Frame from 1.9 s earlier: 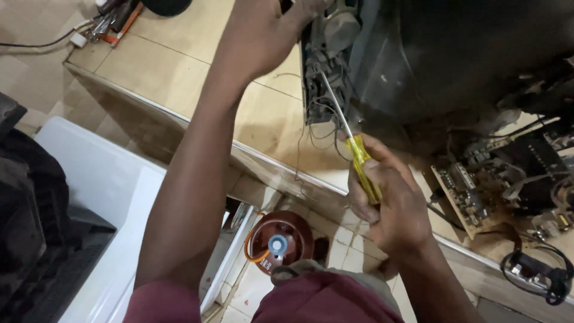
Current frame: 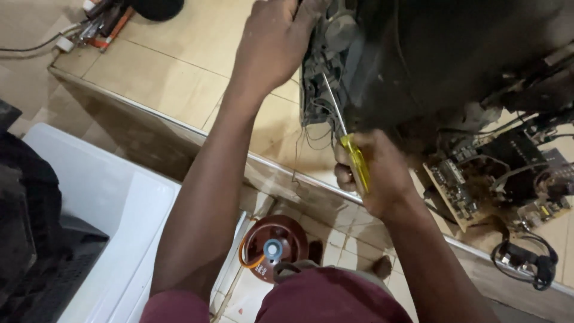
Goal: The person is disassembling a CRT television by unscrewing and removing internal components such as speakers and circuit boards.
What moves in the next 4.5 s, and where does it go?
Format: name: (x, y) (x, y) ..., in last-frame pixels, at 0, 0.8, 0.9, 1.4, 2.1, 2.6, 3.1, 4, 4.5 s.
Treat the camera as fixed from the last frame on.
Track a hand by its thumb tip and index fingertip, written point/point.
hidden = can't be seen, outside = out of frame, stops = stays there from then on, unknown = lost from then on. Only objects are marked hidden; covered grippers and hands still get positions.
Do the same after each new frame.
yellow-handled screwdriver: (347, 140) (347, 133) (349, 133) (341, 136) (333, 139) (342, 135) (340, 138) (374, 168) (516, 213)
left hand: outside (314, 57)/(315, 45) (315, 57)/(312, 48) (309, 53)/(315, 55) (310, 52)/(314, 56) (313, 53)/(312, 56) (310, 50)/(314, 57) (316, 55)/(316, 55) (332, 125)/(330, 123)
right hand: (354, 138)/(351, 154) (346, 135)/(351, 144) (364, 119)/(345, 147) (357, 117)/(335, 140) (349, 163)/(328, 183) (356, 143)/(331, 174) (362, 141)/(322, 151) (370, 188)/(358, 188) (347, 130)/(342, 104)

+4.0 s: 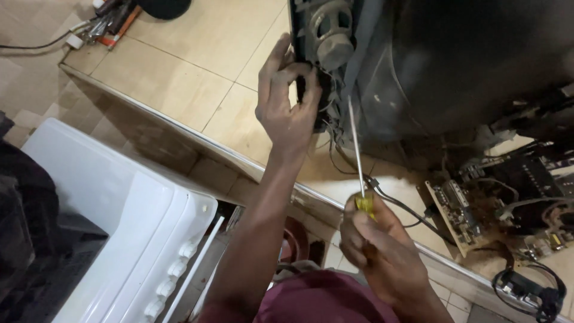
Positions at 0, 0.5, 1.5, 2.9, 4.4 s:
yellow-handled screwdriver: (363, 193) (519, 247) outside outside outside
left hand: (309, 68)/(308, 69) (317, 148)/(315, 145) (387, 244)/(377, 231) (369, 223)/(366, 230) (336, 212)/(335, 202)
right hand: (357, 214)/(345, 212) (329, 158)/(331, 125) outside outside outside

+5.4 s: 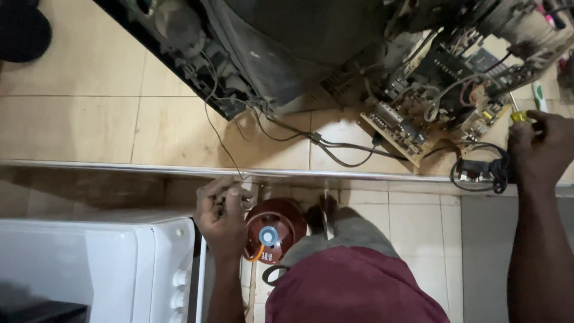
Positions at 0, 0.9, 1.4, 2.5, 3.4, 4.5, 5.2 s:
left hand: (232, 190)/(233, 182) (253, 188)/(253, 178) (252, 182)/(253, 173) (254, 183)/(256, 174) (263, 180)/(265, 174) (265, 179)/(264, 169) (261, 171)/(263, 164)

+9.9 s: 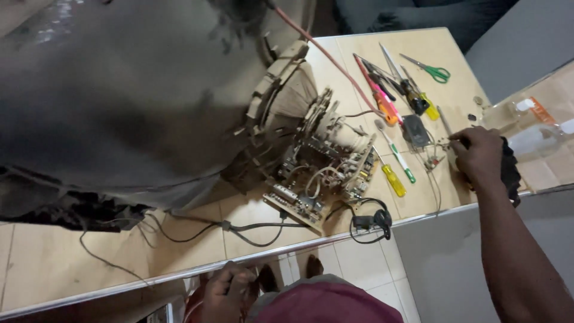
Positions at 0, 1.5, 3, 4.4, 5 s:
oval TV speaker: hidden outside (338, 213) (433, 128) (440, 129)
left hand: (246, 271)/(251, 283) (120, 306)/(140, 278) (290, 299)/(272, 223) (416, 285)/(423, 258) (197, 287)/(197, 264)
right hand: (450, 142)/(451, 139) (8, 243)/(0, 176) (337, 244)/(335, 182) (431, 126)/(436, 122) (443, 143)/(444, 138)

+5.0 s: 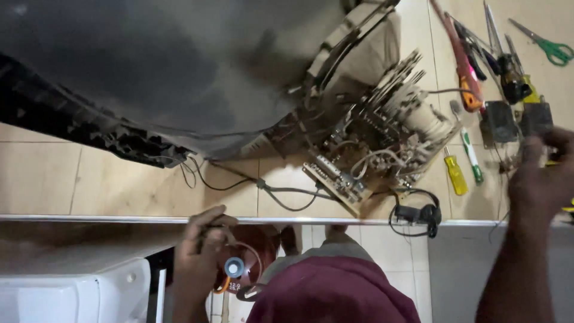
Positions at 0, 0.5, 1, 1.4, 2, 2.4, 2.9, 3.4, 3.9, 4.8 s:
yellow-handled screwdriver: (449, 160) (470, 157) (355, 179) (213, 207) (183, 207) (175, 215) (168, 229) (173, 226) (164, 230) (184, 219)
left hand: (223, 231)/(225, 210) (168, 193)/(152, 178) (97, 123)/(90, 106) (148, 151)/(137, 131) (125, 147)/(113, 130) (133, 152)/(115, 131) (134, 159)/(115, 139) (134, 160)/(118, 136) (133, 161)/(118, 137) (127, 159)/(116, 141)
right hand: (532, 137)/(537, 131) (461, 180)/(475, 176) unknown

